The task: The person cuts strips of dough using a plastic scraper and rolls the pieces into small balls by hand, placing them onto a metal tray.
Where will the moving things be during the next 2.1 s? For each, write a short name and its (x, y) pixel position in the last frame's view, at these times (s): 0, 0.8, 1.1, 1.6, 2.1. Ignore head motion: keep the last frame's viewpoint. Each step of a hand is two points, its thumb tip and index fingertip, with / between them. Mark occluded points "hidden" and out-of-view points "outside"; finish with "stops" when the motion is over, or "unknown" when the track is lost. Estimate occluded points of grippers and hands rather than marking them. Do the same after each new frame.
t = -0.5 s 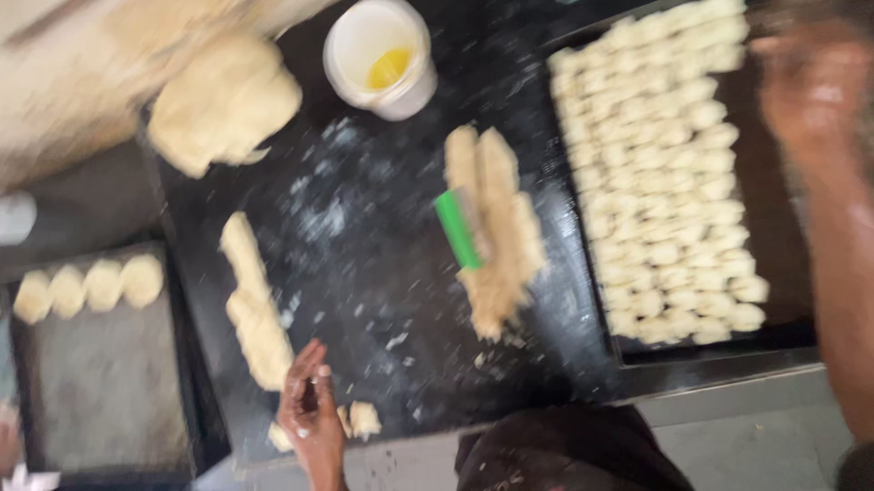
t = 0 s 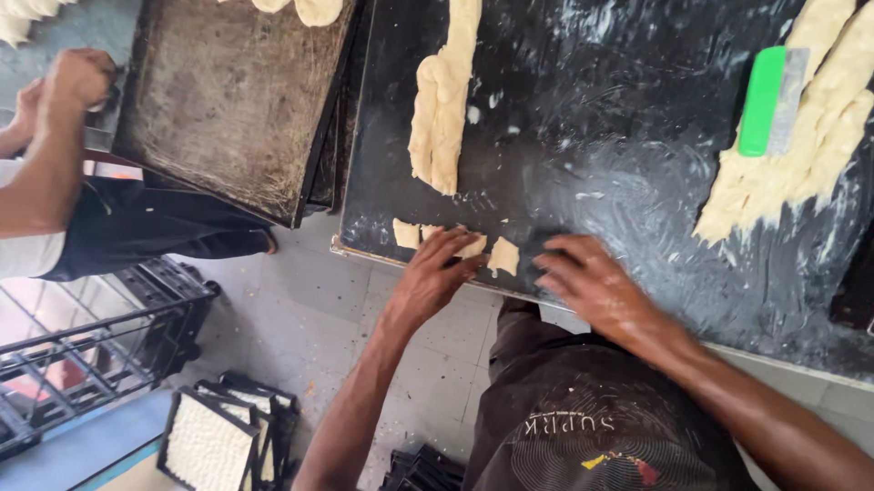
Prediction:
small dough piece: (504, 256) (592, 272) (601, 262) (639, 264) (716, 251)
small dough piece: (471, 247) (583, 270) (587, 260) (629, 264) (710, 247)
left hand: (467, 275)/(481, 258) (573, 288)/(593, 230) (586, 269)/(616, 251) (615, 273)/(624, 253) (683, 248)/(691, 229)
right hand: (556, 282)/(555, 260) (601, 278)/(616, 262) (597, 299)/(599, 269) (639, 282)/(634, 270) (741, 289)/(731, 248)

